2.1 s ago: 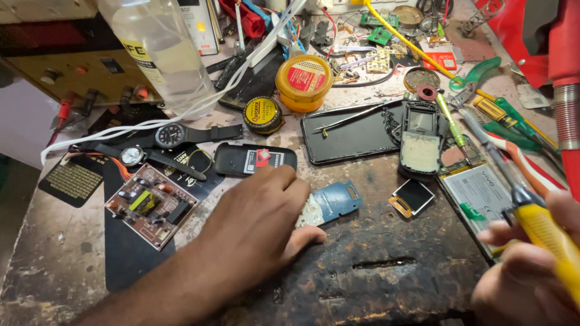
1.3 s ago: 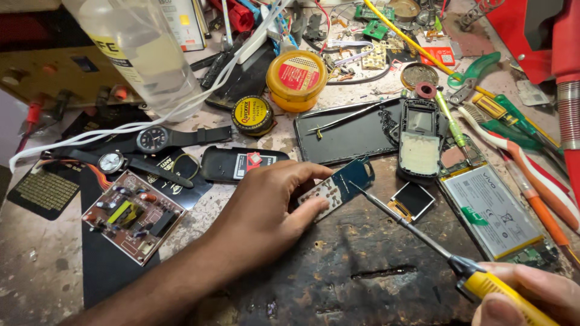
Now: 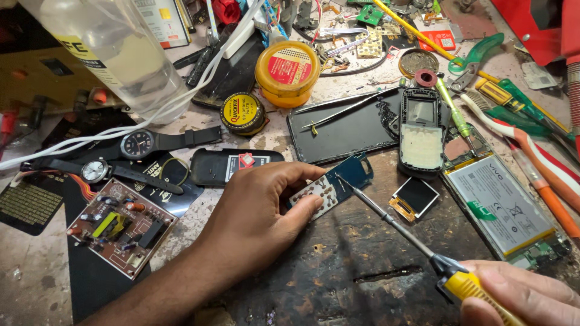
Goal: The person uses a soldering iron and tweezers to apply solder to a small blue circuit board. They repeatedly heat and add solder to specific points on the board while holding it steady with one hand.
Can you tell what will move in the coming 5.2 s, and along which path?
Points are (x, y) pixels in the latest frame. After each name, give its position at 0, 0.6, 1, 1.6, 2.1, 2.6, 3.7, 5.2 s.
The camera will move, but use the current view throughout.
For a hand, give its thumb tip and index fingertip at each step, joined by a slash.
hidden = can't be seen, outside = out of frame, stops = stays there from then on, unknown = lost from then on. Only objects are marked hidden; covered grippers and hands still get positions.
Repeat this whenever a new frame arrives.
yellow soldering iron: (448, 269) (449, 260) (448, 257) (440, 260) (449, 255) (441, 262) stops
right hand: (472, 302)/(484, 275) (468, 291)/(479, 267) (470, 284)/(485, 264) (460, 294)/(475, 268) (472, 293)/(485, 272) (459, 271)/(465, 252) (467, 291)/(483, 268) (454, 301)/(463, 270)

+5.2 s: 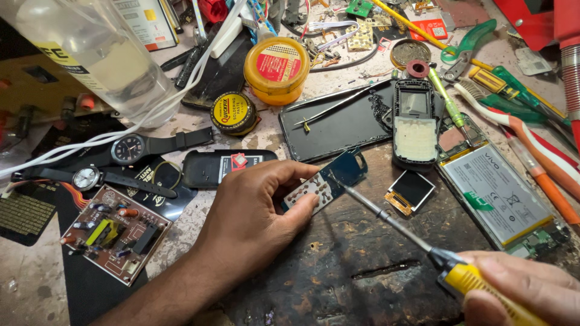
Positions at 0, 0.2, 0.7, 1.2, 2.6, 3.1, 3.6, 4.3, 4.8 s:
yellow soldering iron: (443, 260) (442, 261) (451, 255) (446, 260) (444, 258) (451, 251) stops
right hand: (462, 297)/(470, 265) (461, 295)/(466, 262) (477, 285)/(482, 253) (466, 292)/(470, 266) (474, 288)/(491, 262) (475, 285)/(480, 254) (471, 285)/(484, 264) (467, 248)/(471, 233) (478, 281)/(484, 262)

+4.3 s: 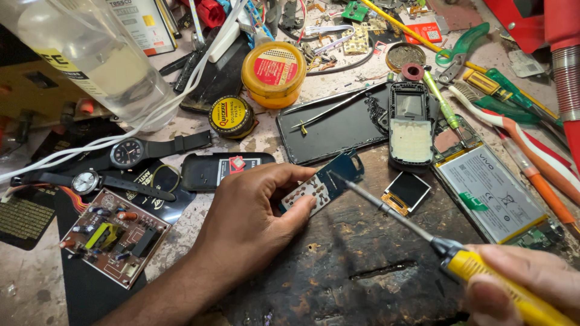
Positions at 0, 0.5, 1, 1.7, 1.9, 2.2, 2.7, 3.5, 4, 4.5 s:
right hand: (463, 248)/(466, 233) (473, 281)/(479, 262) (476, 278)/(480, 258) (472, 277)/(479, 259) (467, 269)/(474, 243) (472, 280)/(488, 256) (475, 277)/(488, 257) (482, 275)/(491, 256) (483, 272)/(490, 253) (483, 269)/(489, 247)

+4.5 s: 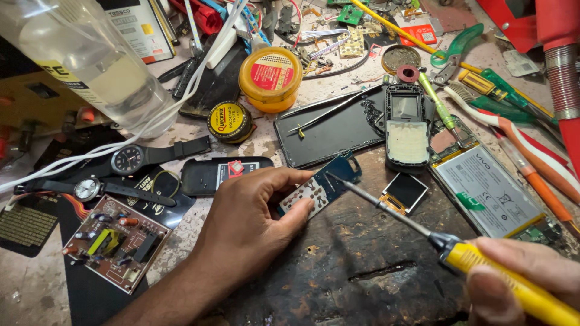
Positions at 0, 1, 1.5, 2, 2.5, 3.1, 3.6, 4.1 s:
yellow soldering iron: (444, 245) (447, 248) (451, 251) (445, 258) (454, 251) (457, 252) (455, 255) (456, 258)
right hand: (478, 268)/(484, 246) (487, 266)/(483, 247) (487, 260)/(482, 235) (481, 250)/(460, 260) (499, 272)/(494, 248) (500, 277)/(493, 255) (510, 286)/(501, 262) (495, 277)/(490, 255)

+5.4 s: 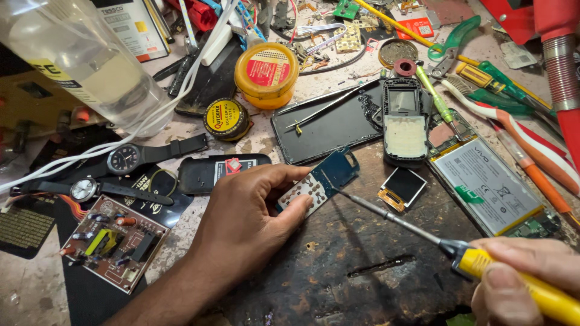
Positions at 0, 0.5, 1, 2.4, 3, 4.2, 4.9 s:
yellow soldering iron: (455, 251) (452, 252) (460, 307) (506, 250) (497, 239) (510, 235) (527, 226)
small blue circuit board: (317, 185) (317, 184) (318, 184) (325, 185) (324, 186) (336, 192) (338, 193)
left hand: (306, 199)/(307, 171) (306, 199)/(307, 171) (306, 203)/(303, 175) (314, 214)/(310, 168) (317, 218)/(326, 206) (329, 219)/(337, 204) (284, 150)/(260, 172)
right hand: (503, 266)/(503, 251) (500, 267)/(499, 251) (530, 267)/(519, 256) (515, 270)/(501, 253) (519, 274)/(509, 253) (542, 265)/(532, 241) outside/(572, 236)

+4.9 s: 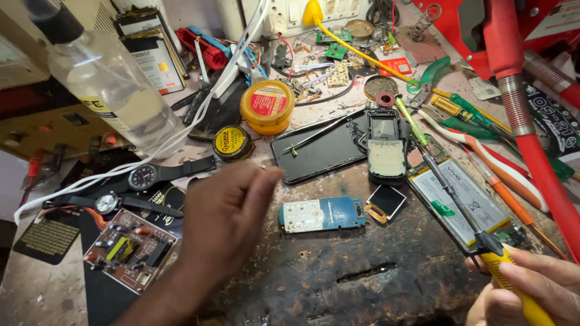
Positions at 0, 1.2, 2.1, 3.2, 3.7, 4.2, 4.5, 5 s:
yellow soldering iron: (488, 245) (516, 244) (509, 232) (459, 244) (507, 197) (556, 298) outside (536, 250)
small blue circuit board: (322, 215) (322, 215) (329, 210) (317, 197) (325, 203) (316, 197) (313, 191) (311, 174)
small solder wire spool: (386, 101) (386, 70) (322, 88) stops
left hand: (274, 179)/(254, 196) (389, 77)/(386, 61) (333, 230)/(321, 181) (303, 200)/(297, 178) (312, 207)/(306, 179) (300, 198)/(295, 180) (296, 190)/(296, 173) (292, 171)/(291, 155)
right hand: (530, 270)/(525, 253) (516, 292)/(526, 276) (508, 266)/(538, 260) (511, 249)/(527, 233) (478, 207)/(507, 245) (538, 235)/(572, 293) (556, 246)/outside (556, 243)/outside

